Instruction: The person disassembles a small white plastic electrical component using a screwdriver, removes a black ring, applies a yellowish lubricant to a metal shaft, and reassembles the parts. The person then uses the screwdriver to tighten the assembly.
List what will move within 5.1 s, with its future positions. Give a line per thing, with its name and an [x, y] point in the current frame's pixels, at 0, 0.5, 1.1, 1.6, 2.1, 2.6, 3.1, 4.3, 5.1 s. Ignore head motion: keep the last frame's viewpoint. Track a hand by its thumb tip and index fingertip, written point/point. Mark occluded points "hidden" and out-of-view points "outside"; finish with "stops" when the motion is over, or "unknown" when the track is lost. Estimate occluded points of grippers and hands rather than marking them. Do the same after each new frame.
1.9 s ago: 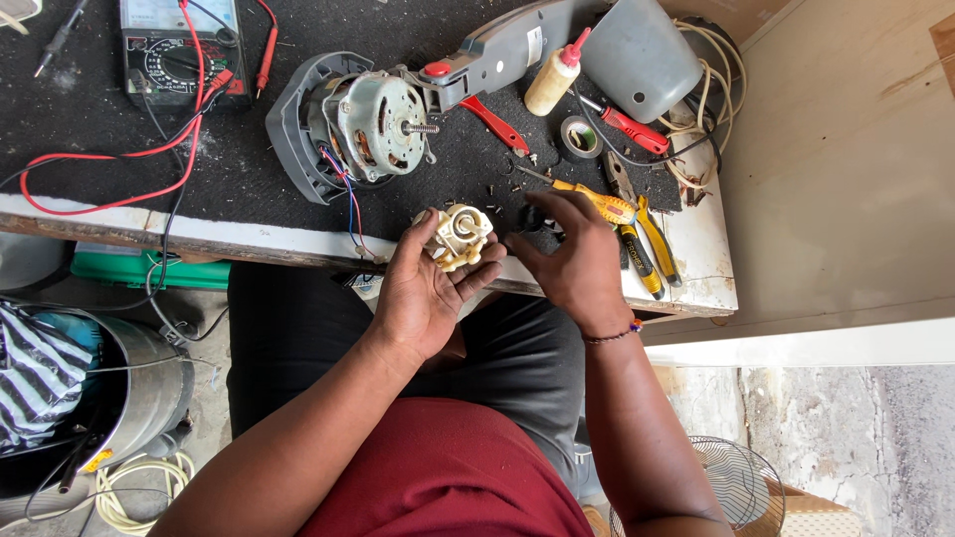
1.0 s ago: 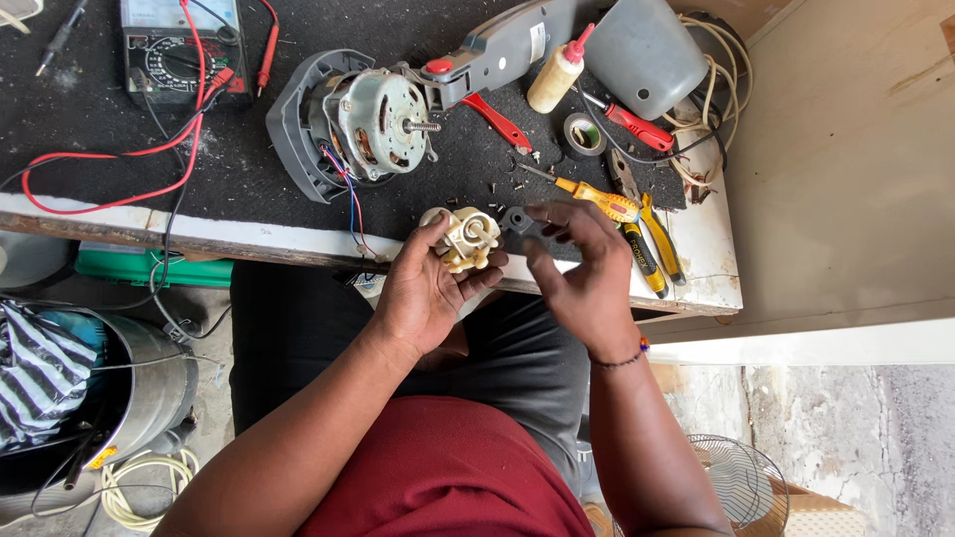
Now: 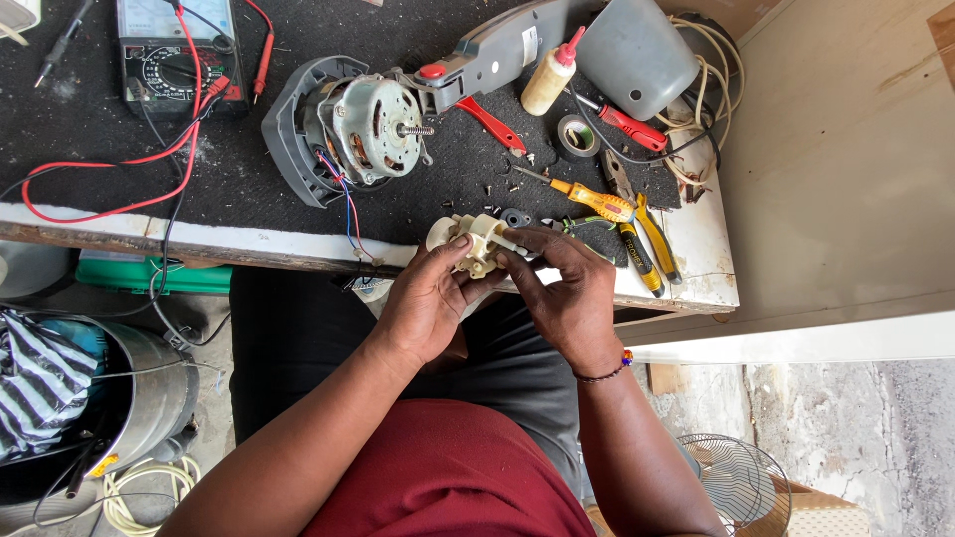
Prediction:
dark grey gearbox cover: [515, 219] [519, 219] [552, 209] [510, 242] [494, 252] [500, 247] [504, 250] [529, 256] [569, 241]
white shaft with yellowish gear: [500, 242] [503, 229] [477, 226] [486, 237] [509, 248] [517, 247] [517, 251] [516, 247] [553, 229]
left hand: [470, 240]/[469, 221] [464, 248]/[458, 210] [446, 237]/[462, 219] [454, 246]/[474, 229] [471, 260]/[480, 222] [479, 261]/[481, 219] [482, 265]/[479, 217] [479, 258]/[475, 213] [437, 257]/[470, 210]
right hand: [499, 249]/[507, 237] [511, 240]/[521, 202] [547, 227]/[563, 187] [501, 260]/[509, 215] [502, 265]/[496, 229] [506, 250]/[510, 235] [509, 251]/[511, 239] [534, 255]/[541, 249] [575, 248]/[584, 233]

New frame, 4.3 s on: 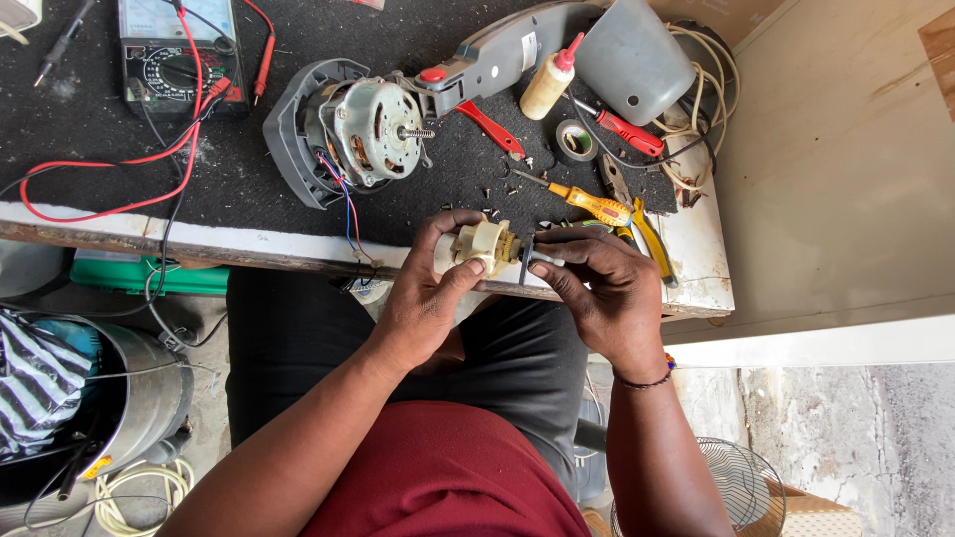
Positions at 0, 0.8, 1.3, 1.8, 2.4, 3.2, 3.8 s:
cream plastic gearbox housing: [473, 246] [465, 252] [465, 225] [478, 206] [473, 207] [457, 201] [457, 201]
dark grey gearbox cover: [527, 258] [566, 244] [571, 239] [567, 230] [566, 231] [554, 238] [550, 235]
white shaft with yellowish gear: [513, 249] [550, 232] [556, 226] [552, 218] [552, 216] [539, 226] [535, 226]
left hand: [477, 260]/[473, 216] [435, 259]/[468, 213] [483, 246]/[460, 200] [496, 232]/[471, 190] [495, 226]/[474, 165] [533, 246]/[528, 198] [531, 243]/[529, 213]
right hand: [531, 258]/[538, 251] [572, 251]/[581, 236] [579, 244]/[588, 230] [576, 238]/[580, 226] [573, 237]/[577, 224] [559, 245]/[563, 232] [559, 246]/[567, 217]

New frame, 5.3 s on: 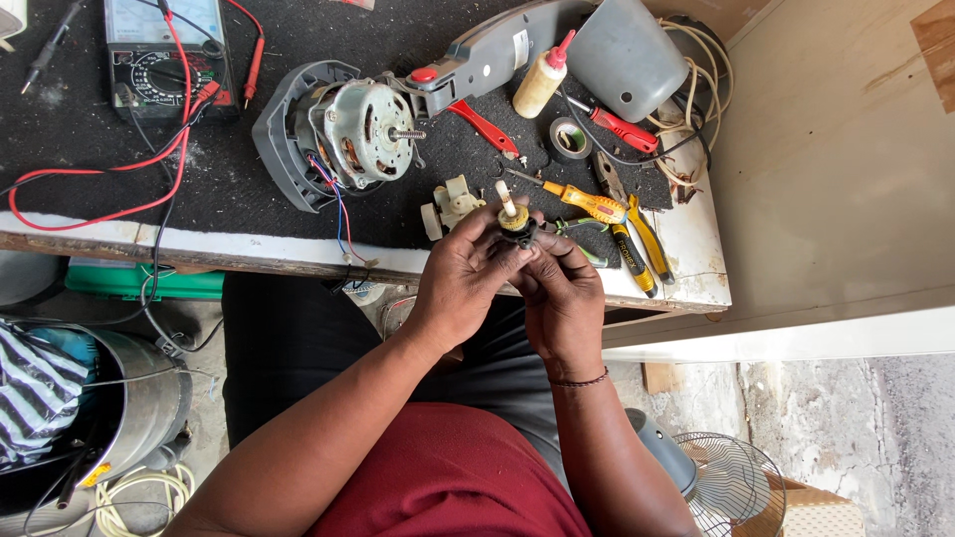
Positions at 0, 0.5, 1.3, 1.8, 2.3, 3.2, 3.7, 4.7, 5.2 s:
white shaft with yellowish gear: [513, 218] [512, 218] [525, 236] [517, 215] [521, 222] stops
lubricant bottle with red nozzle: [540, 82] [540, 82] [540, 82] [542, 81] [578, 62] [604, 190] stops
left hand: [537, 246]/[527, 195] [519, 245]/[519, 191] [516, 268]/[513, 203] [517, 243]/[511, 189] [517, 250]/[518, 195] [518, 256]/[516, 192] stops
right hand: [534, 245]/[533, 238] [516, 253]/[520, 247] [618, 180]/[635, 176] [532, 96]/[572, 57] [568, 70]/[591, 54] [593, 209]/[587, 167] [595, 205]/[582, 170] [597, 204]/[577, 178] [603, 208]/[589, 175]

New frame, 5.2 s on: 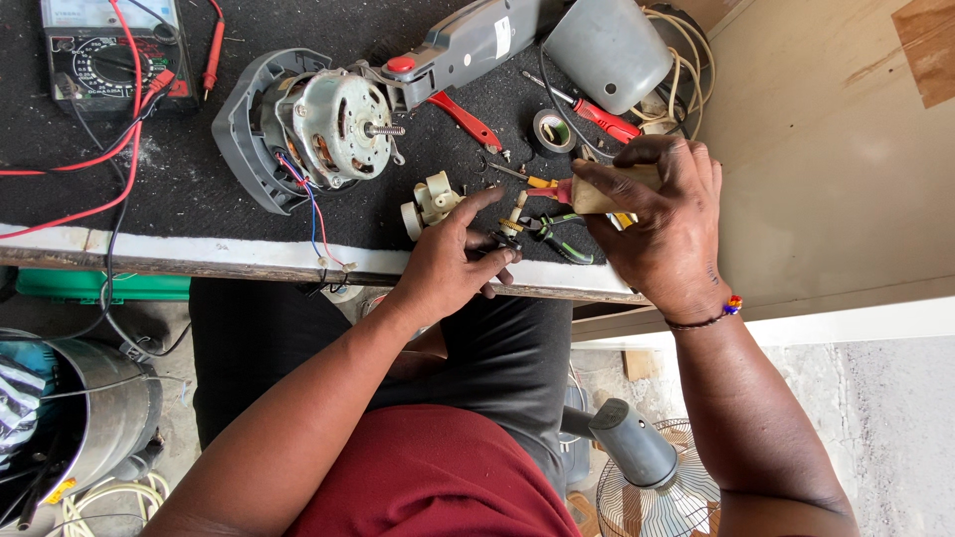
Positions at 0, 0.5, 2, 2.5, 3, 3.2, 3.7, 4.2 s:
lubricant bottle with red nozzle: [603, 191] [610, 211] [603, 220] stops
right hand: [591, 206]/[577, 173] [585, 221]/[586, 183] [592, 226]/[575, 204] [599, 227]/[583, 202] [590, 228]/[574, 208] stops

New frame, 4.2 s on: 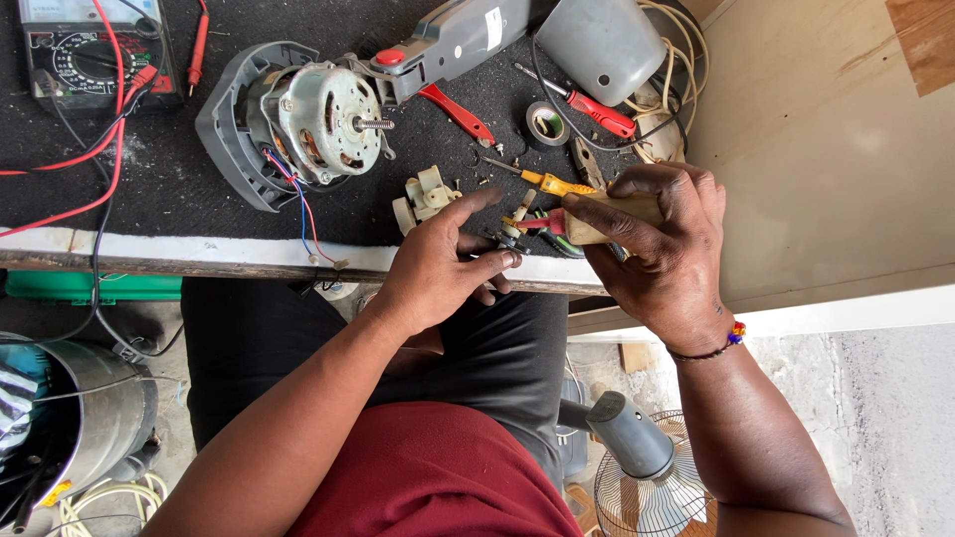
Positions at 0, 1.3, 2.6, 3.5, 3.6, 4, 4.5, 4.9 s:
left hand: [510, 257]/[498, 192] [505, 254]/[497, 192] [499, 252]/[496, 190] [494, 252]/[494, 182] stops

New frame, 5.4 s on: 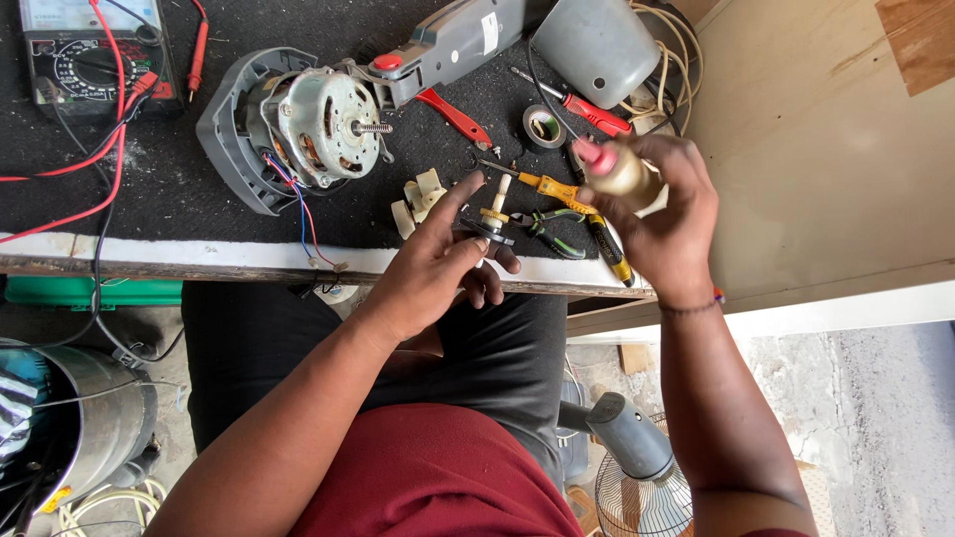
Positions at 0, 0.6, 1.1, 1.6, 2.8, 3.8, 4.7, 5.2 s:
cream plastic gearbox housing: [421, 201] [421, 201] [421, 201] [421, 201] [439, 210] [454, 208] [458, 215] [457, 217]
dark grey gearbox cover: [489, 233] [485, 240] [481, 235] [483, 228] [541, 203] [538, 205] [485, 211] [485, 210]
white shaft with yellowish gear: [494, 216] [491, 223] [488, 219] [482, 211] [526, 191] [522, 196] [493, 209] [494, 210]
lubricant bottle with red nozzle: [621, 172] [510, 86] stops
left hand: [480, 248]/[479, 178] [482, 249]/[462, 171] [476, 251]/[454, 161] [493, 237]/[462, 151] [458, 249]/[445, 161] [467, 224]/[456, 176] [479, 234]/[461, 180] [478, 235]/[460, 182]
right hand: [582, 189]/[619, 146] [495, 93]/[525, 64] [541, 118]/[569, 76] [499, 254]/[498, 229] [566, 206]/[574, 202] [563, 209]/[578, 196] [503, 217]/[505, 201] [506, 217]/[506, 201]

